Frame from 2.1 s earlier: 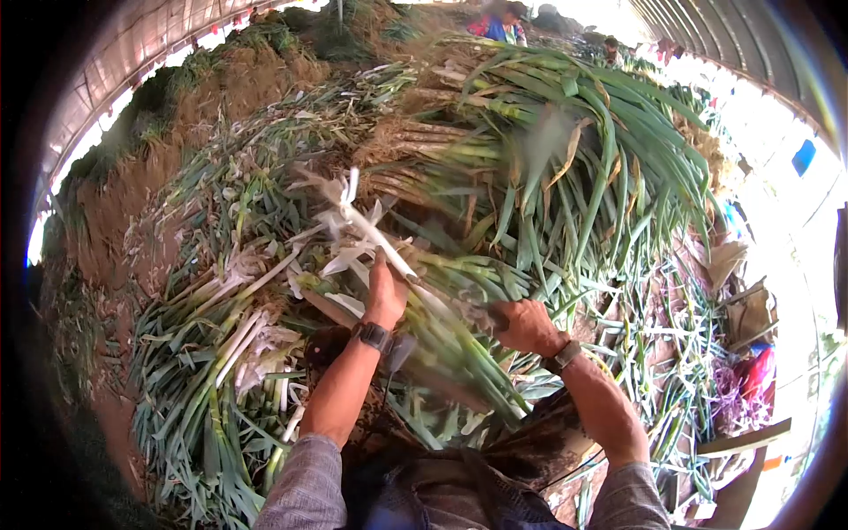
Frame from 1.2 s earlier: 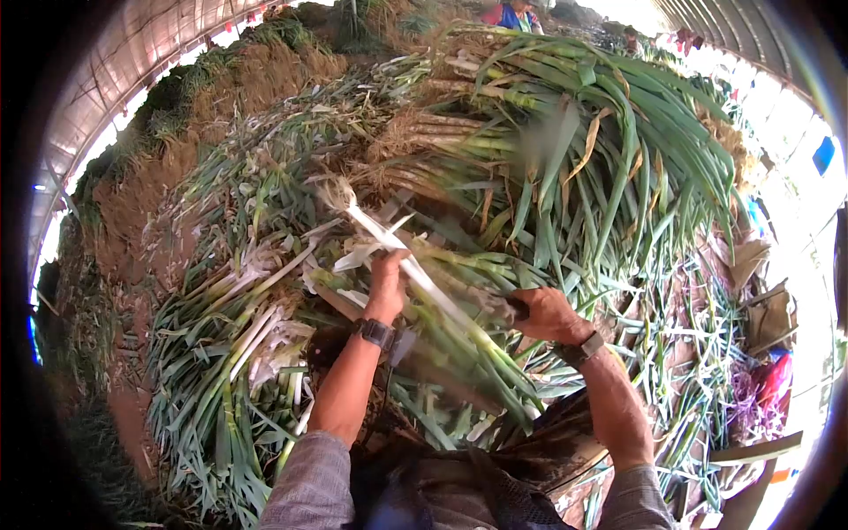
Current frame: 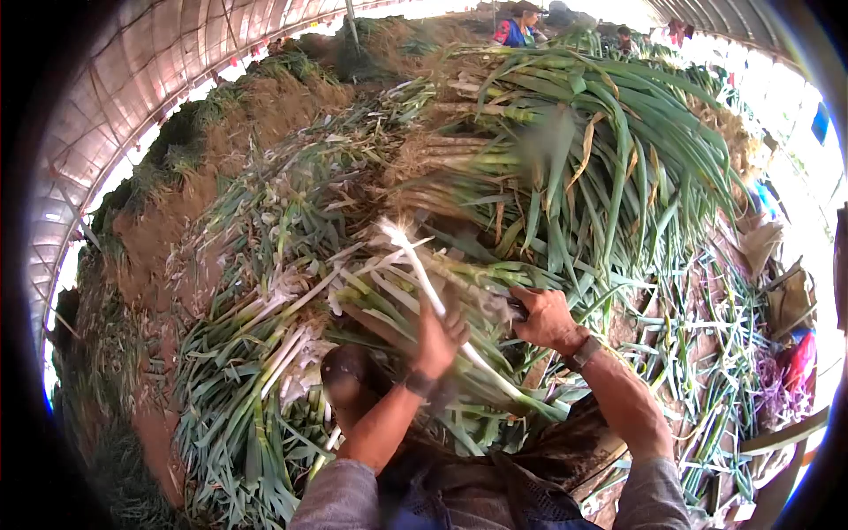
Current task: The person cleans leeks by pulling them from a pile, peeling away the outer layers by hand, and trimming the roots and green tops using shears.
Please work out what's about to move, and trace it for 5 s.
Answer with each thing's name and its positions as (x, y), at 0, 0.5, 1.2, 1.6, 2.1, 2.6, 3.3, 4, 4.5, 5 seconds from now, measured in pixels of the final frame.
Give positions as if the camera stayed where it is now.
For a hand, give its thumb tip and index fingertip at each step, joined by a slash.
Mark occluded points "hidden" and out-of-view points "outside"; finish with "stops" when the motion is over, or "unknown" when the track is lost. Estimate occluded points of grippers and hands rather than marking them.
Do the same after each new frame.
metal shears with dark handles: (501, 303) (519, 317) (521, 320) (536, 310) (552, 302) (553, 311) (528, 350) (522, 342) (512, 326) (532, 330)
long white-stemmed leek: (453, 333) (265, 254) hidden hidden hidden hidden hidden hidden hidden hidden
handful of loose leek leaves: hidden (426, 316) (429, 318) (413, 282) hidden hidden hidden hidden hidden hidden
thin leek: (464, 268) (464, 268) (464, 268) (464, 268) (470, 263) (450, 285) (459, 306) (443, 291) (448, 282) (482, 341)
leek with a curved stem: hidden hidden hidden hidden (444, 256) (438, 276) (454, 273) stops
left hand: (421, 285)/(449, 299) (152, 177)/(171, 167) (408, 335)/(429, 289) (376, 263)/(379, 254) (471, 268)/(477, 253) (454, 325)/(474, 317) (458, 304)/(462, 302) (450, 279)/(442, 281) (437, 268)/(451, 269) (493, 351)/(487, 345)
right hand: (512, 317)/(511, 296) (546, 329)/(547, 319) (539, 334)/(544, 322) (552, 324)/(558, 318) (564, 314)/(571, 313) (567, 328)/(569, 316) (540, 356)/(554, 353) (540, 351)/(545, 337) (525, 330)/(533, 327) (539, 339)/(556, 339)

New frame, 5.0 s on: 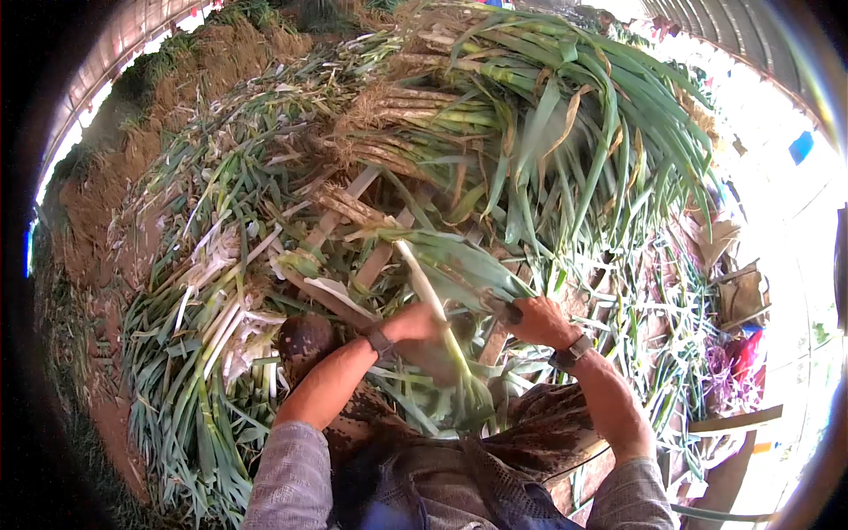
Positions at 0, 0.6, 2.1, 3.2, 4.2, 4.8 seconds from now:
metal shears with dark handles: (493, 305) (488, 314) (472, 286) (475, 255) (467, 277) (467, 268)
thin leek: (437, 314) (429, 319) (409, 316) (399, 276) hidden hidden
left hand: (448, 325)/(442, 318) (411, 266)/(406, 268) (394, 249)/(406, 260) (392, 185)/(400, 201) (289, 237)/(293, 247) (379, 219)/(373, 223)
right hand: (501, 316)/(518, 316) (497, 318)/(511, 319) (486, 299)/(494, 288) (490, 291)/(495, 262) (486, 289)/(486, 275) (479, 285)/(479, 266)

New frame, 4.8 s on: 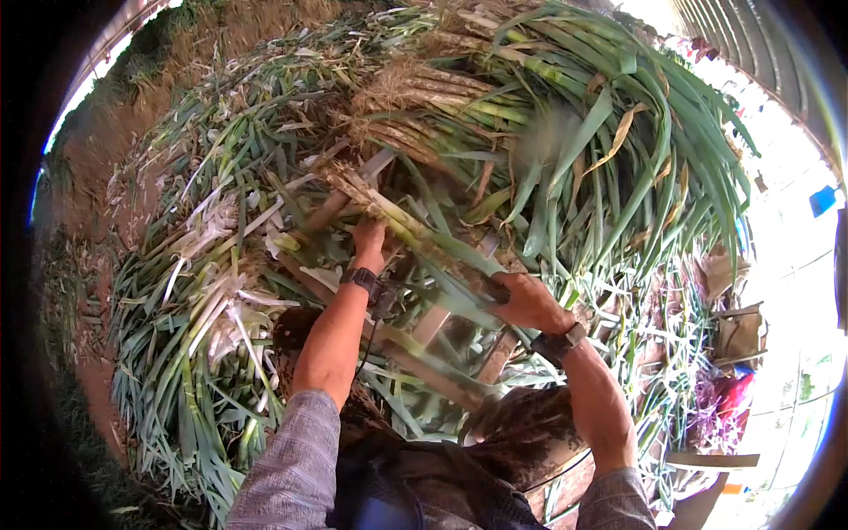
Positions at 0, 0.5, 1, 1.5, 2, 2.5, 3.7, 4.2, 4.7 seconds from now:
metal shears with dark handles: (481, 282) (488, 294) (456, 267) (435, 247) (489, 316) (503, 283) (480, 291) (493, 303) (494, 298)
leek with a curved stem: (408, 227) (411, 237) (402, 228) (406, 236) (373, 268) (399, 268) (381, 279) (388, 264) (395, 262)
thick leafy leek: (417, 245) (417, 245) (417, 245) (417, 245) (417, 245) (431, 254) (417, 272) (427, 268) (431, 266)
left hand: (390, 210)/(383, 212) (397, 225)/(410, 226) (390, 223)/(413, 221) (390, 227)/(416, 224) (347, 226)/(370, 235) (411, 258)/(407, 247) (395, 257)/(390, 257) (401, 235)/(399, 233) (404, 243)/(403, 239)
right hand: (492, 304)/(494, 281) (506, 315)/(502, 290) (472, 286)/(470, 260) (454, 272)/(455, 238) (505, 328)/(505, 317) (522, 304)/(519, 289) (493, 311)/(493, 298) (516, 322)/(512, 306) (510, 323)/(509, 305)

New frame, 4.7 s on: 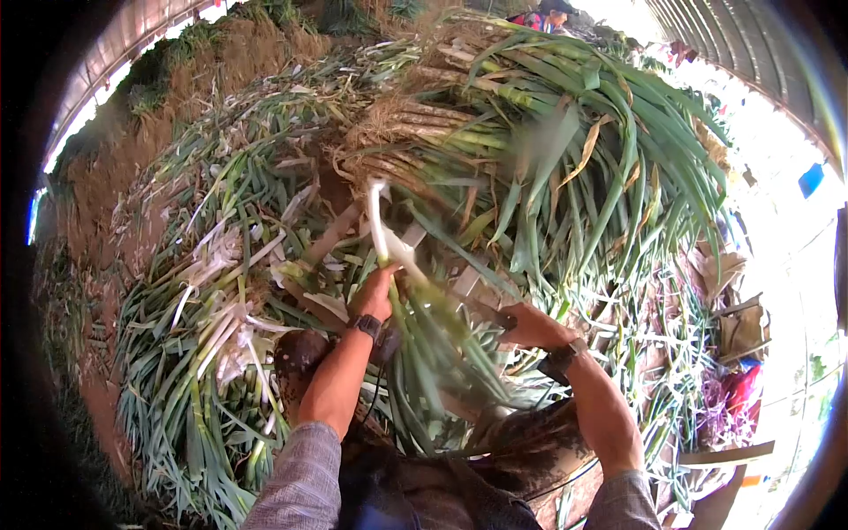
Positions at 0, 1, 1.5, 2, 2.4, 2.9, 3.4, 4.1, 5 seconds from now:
metal shears with dark handles: (484, 311) (500, 292) (488, 306) (482, 310) (481, 293) (480, 288) (485, 306) (506, 309) (513, 294)
leek with a curved stem: (391, 285) (428, 286) (407, 279) (392, 279) (420, 284) (419, 283) (412, 289) (423, 308) (440, 315)
thick leafy leek: (421, 284) (452, 276) (424, 284) (421, 280) (445, 292) (441, 294) (439, 297) (441, 324) (452, 325)
left hand: (399, 267)/(398, 264) (447, 274)/(448, 274) (422, 262)/(425, 258) (394, 245)/(407, 244) (428, 261)/(441, 256) (422, 263)/(440, 261) (430, 264)/(428, 257) (425, 257)/(448, 275) (441, 254)/(452, 291)
right hand: (500, 333)/(498, 317) (511, 318)/(511, 295) (502, 326)/(502, 302) (503, 328)/(494, 299) (499, 318)/(499, 293) (498, 311)/(500, 289) (507, 321)/(506, 297) (534, 324)/(527, 314) (527, 316)/(532, 295)

